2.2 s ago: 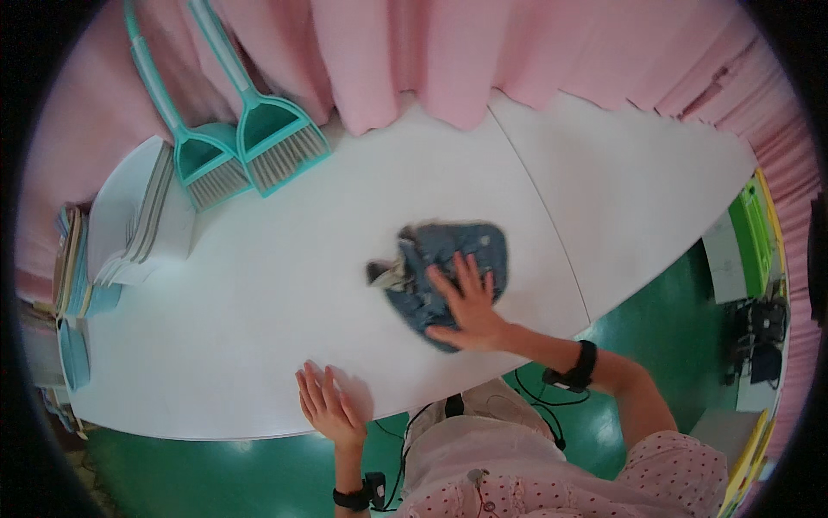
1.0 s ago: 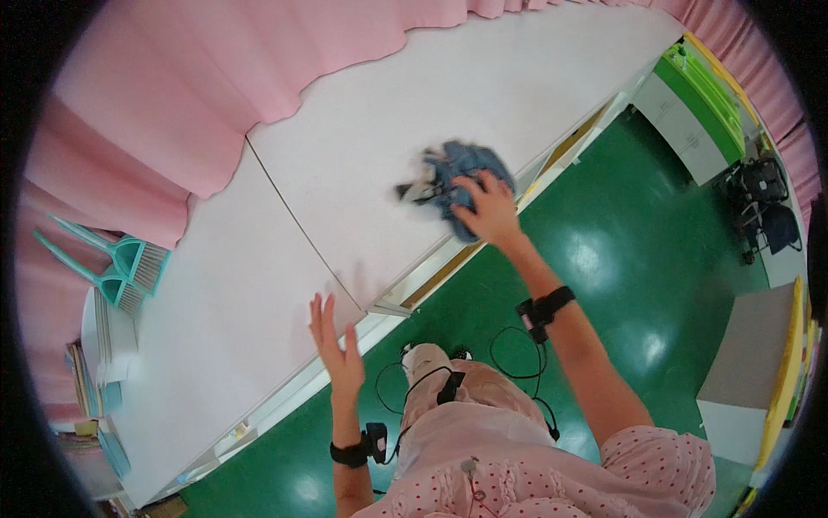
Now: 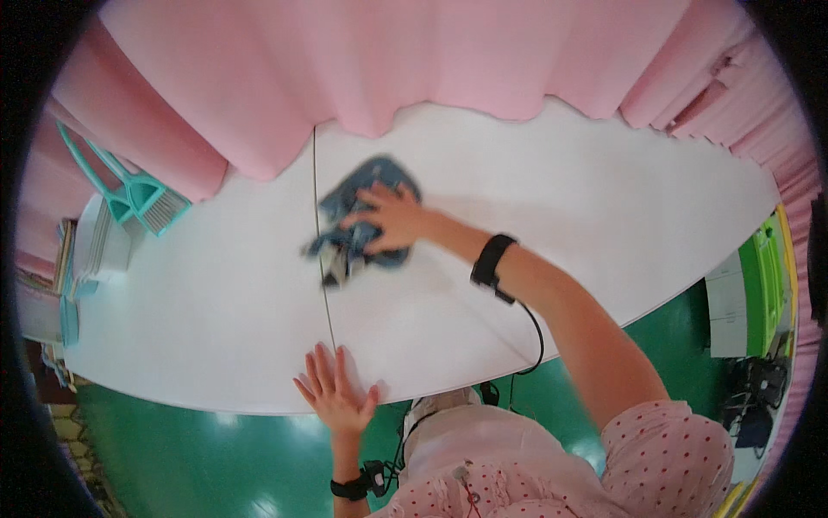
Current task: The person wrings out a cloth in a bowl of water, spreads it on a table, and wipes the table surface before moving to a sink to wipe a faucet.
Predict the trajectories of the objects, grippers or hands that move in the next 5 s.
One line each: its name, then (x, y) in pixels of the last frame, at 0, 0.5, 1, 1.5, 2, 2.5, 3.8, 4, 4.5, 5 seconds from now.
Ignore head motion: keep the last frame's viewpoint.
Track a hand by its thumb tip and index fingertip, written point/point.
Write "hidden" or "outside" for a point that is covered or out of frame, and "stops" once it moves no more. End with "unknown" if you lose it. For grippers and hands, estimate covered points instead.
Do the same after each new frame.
blue patterned cloth: (362, 216) (517, 146) (366, 295) (553, 205) (669, 261) (522, 293) (665, 243) stops
left hand: (371, 381)/(333, 350) (373, 382)/(335, 351) (362, 384)/(323, 354) (492, 362)/(480, 334) (533, 325)/(527, 304) (529, 334)/(515, 310) (623, 368)/(622, 349) (632, 377)/(625, 364) (640, 375)/(637, 356) (639, 376)/(640, 354)
right hand: (367, 256)/(345, 227) (505, 164)/(512, 139) (382, 351)/(355, 330) (551, 234)/(548, 208) (651, 275)/(661, 256) (522, 343)/(510, 316) (679, 298)/(678, 284) (679, 374)/(674, 367) (651, 404)/(649, 398) (673, 386)/(675, 385)

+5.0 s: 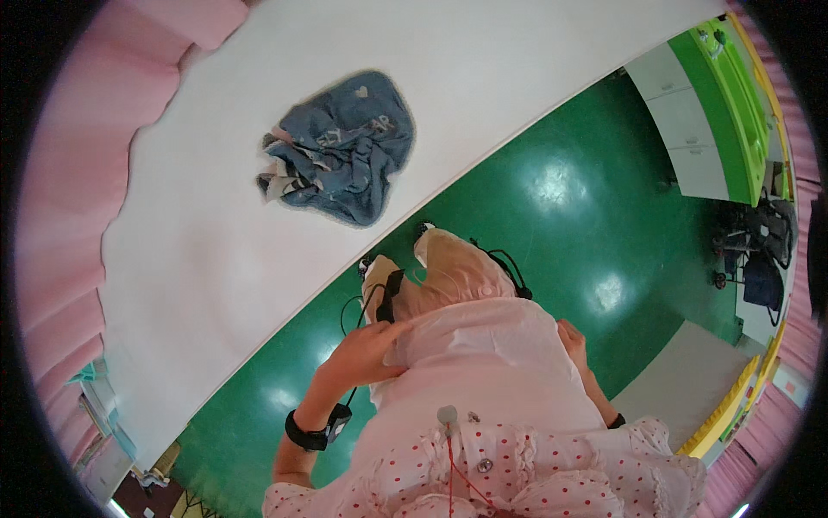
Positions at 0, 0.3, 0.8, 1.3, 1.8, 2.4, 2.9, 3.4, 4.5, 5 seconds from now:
blue patterned cloth: (340, 149) (340, 149) (340, 149) (224, 229) outside (367, 129) (270, 236) (514, 69) (375, 67) outside
left hand: (401, 372)/(406, 332) (402, 368)/(398, 327) (331, 320)/(313, 292) (271, 289)/(239, 277) (280, 287)/(248, 277) (284, 294)/(257, 278) (259, 301)/(239, 291) (376, 205)/(350, 184) (381, 194)/(340, 193) (397, 187)/(359, 190)
right hand: (545, 338)/(551, 335) (540, 322)/(546, 320) (405, 183)/(370, 147) (257, 248)/(230, 252) (411, 9)/outside (379, 207)/(358, 165) (314, 279)/(282, 273) (570, 83)/(564, 53) (413, 115)/(384, 116) outside

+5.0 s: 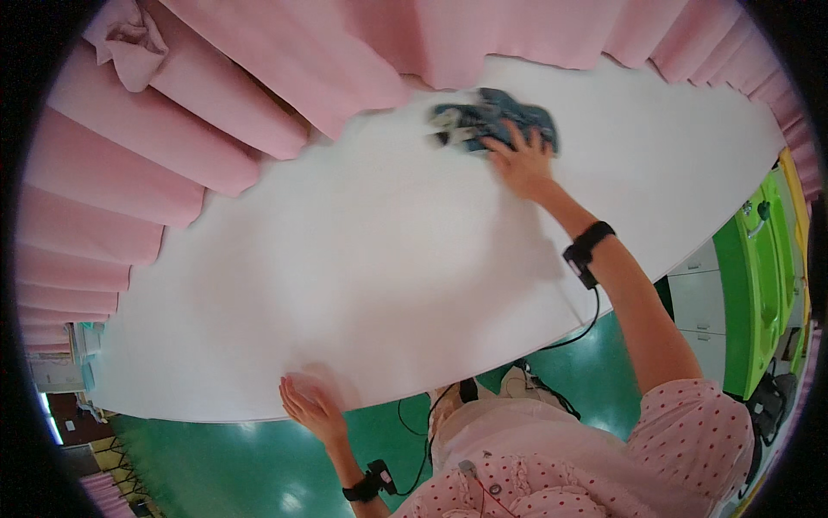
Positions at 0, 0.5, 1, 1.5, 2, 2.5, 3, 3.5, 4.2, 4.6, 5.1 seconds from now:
blue patterned cloth: (498, 126) (652, 180) (694, 198) (512, 230) (362, 188) (581, 85) (644, 136) (464, 272) (535, 285) (577, 267) (685, 213)
left hand: (315, 387)/(291, 375) (397, 402)/(371, 392) (415, 371)/(387, 360) (431, 341)/(403, 320) (437, 346)/(406, 326) (436, 344)/(405, 323) (442, 343)/(404, 322) (454, 354)/(419, 325) (520, 349)/(518, 312) (560, 320)/(572, 275) (682, 257)/(690, 229)
right hand: (505, 157)/(503, 141) (648, 204)/(646, 189) (668, 225)/(671, 203) (519, 309)/(492, 301) (394, 212)/(377, 206) (588, 104)/(587, 93) (597, 157)/(600, 137) (476, 360)/(456, 349) (538, 345)/(527, 346) (577, 317)/(568, 315) (683, 246)/(687, 234)

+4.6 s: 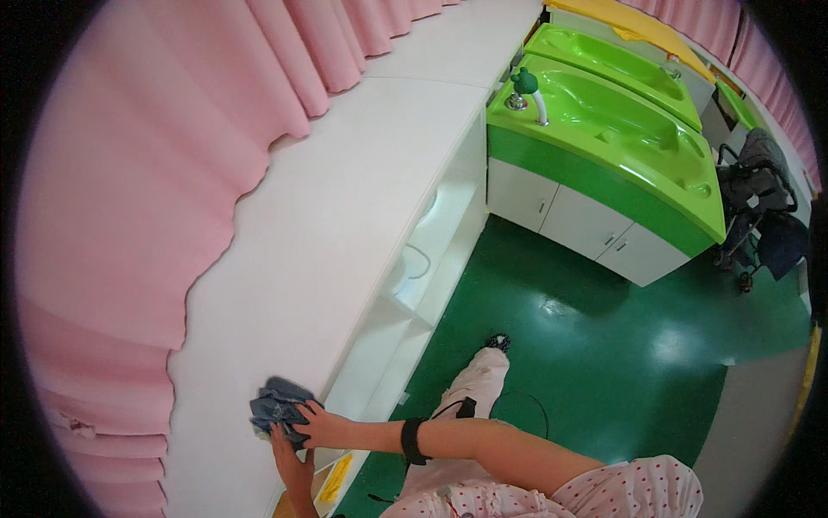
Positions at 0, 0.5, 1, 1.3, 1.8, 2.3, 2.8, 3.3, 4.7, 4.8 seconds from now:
blue patterned cloth: (283, 409) (358, 258) (430, 114) (435, 97) (408, 143) (294, 321) (369, 117) (377, 163) (410, 110) (402, 119)
left hand: (309, 447)/(277, 421) (386, 302)/(367, 271) (401, 265)/(373, 237) (381, 320)/(351, 317) (315, 388)/(298, 391) (311, 385)/(296, 384) (310, 382)/(294, 387) (310, 378)/(295, 385) (316, 380)/(300, 377) (316, 380)/(300, 377)
right hand: (313, 441)/(309, 441) (393, 282)/(378, 271) (442, 128)/(447, 118) (447, 113)/(448, 101) (431, 197)/(413, 188) (339, 314)/(327, 328) (405, 127)/(400, 115) (398, 228)/(375, 211) (421, 135)/(410, 126) (417, 141)/(404, 135)

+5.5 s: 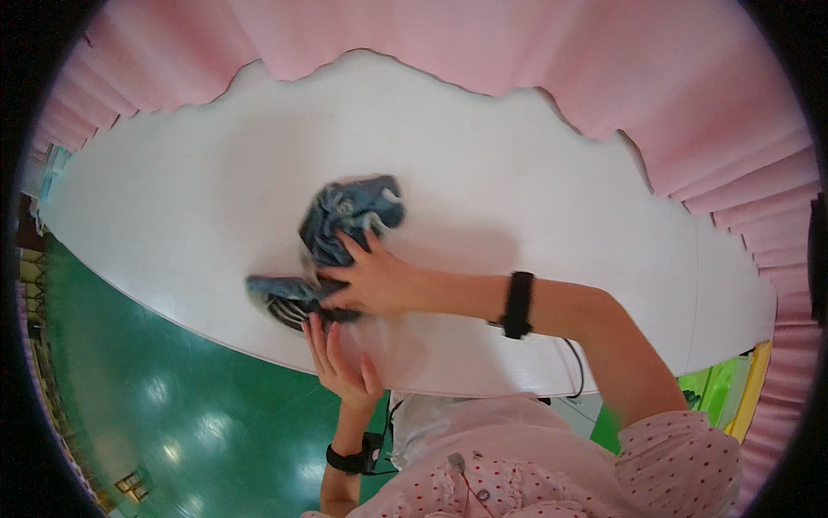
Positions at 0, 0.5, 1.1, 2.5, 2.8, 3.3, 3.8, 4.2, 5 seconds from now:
blue patterned cloth: (334, 246) (399, 92) (639, 188) (579, 404) (555, 470) (577, 460) (645, 428) (674, 411) (688, 384)
green frog shower head: (682, 401) (682, 401) (682, 401) (682, 401) (682, 401) (682, 401) (682, 401) (682, 401) (692, 379)
left hand: (357, 352)/(330, 325) (358, 355)/(338, 331) (354, 351)/(337, 328) (568, 450)/(589, 427) (560, 487)/(586, 471) (572, 482)/(597, 470) (656, 416)/(668, 418) (666, 379)/(684, 384) (677, 385)/(681, 373)
right hand: (344, 310)/(325, 303) (391, 119)/(379, 107) (637, 196)/(637, 184) (557, 419)/(562, 406) (545, 470)/(553, 462) (563, 463)/(565, 464) (642, 437)/(649, 427) (668, 424)/(683, 415) (670, 387)/(693, 376)

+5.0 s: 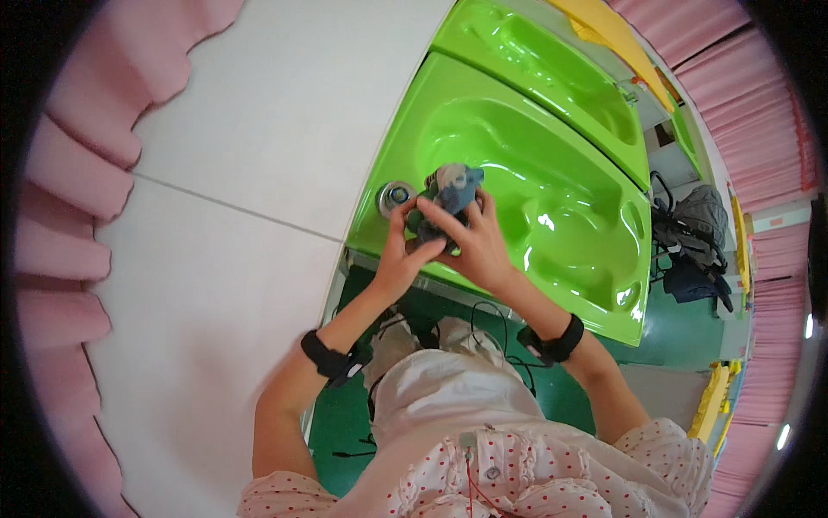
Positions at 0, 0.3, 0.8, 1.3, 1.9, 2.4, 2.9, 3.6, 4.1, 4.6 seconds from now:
blue patterned cloth: (446, 201) (445, 180) (485, 224) (441, 188) (530, 204) (555, 245) (483, 258) (485, 263) (492, 257) (571, 230)
green frog shower head: (424, 224) (423, 214) (438, 215) (437, 220) (539, 255) (506, 259) (470, 281) (465, 278) (472, 274) (517, 261)
left hand: (438, 227)/(419, 192) (444, 215)/(426, 192) (401, 207)/(417, 197) (407, 200)/(425, 191) (460, 298)/(468, 267) (460, 289)/(439, 269) (430, 278)/(422, 256) (440, 293)/(418, 274) (450, 291)/(425, 270) (466, 290)/(439, 269)
right hand: (434, 250)/(422, 201) (433, 231)/(425, 188) (471, 210)/(482, 189) (433, 237)/(430, 198) (544, 269)/(563, 230) (556, 255)/(568, 227) (482, 289)/(490, 273) (476, 296)/(481, 250) (497, 269)/(505, 247) (596, 247)/(589, 236)

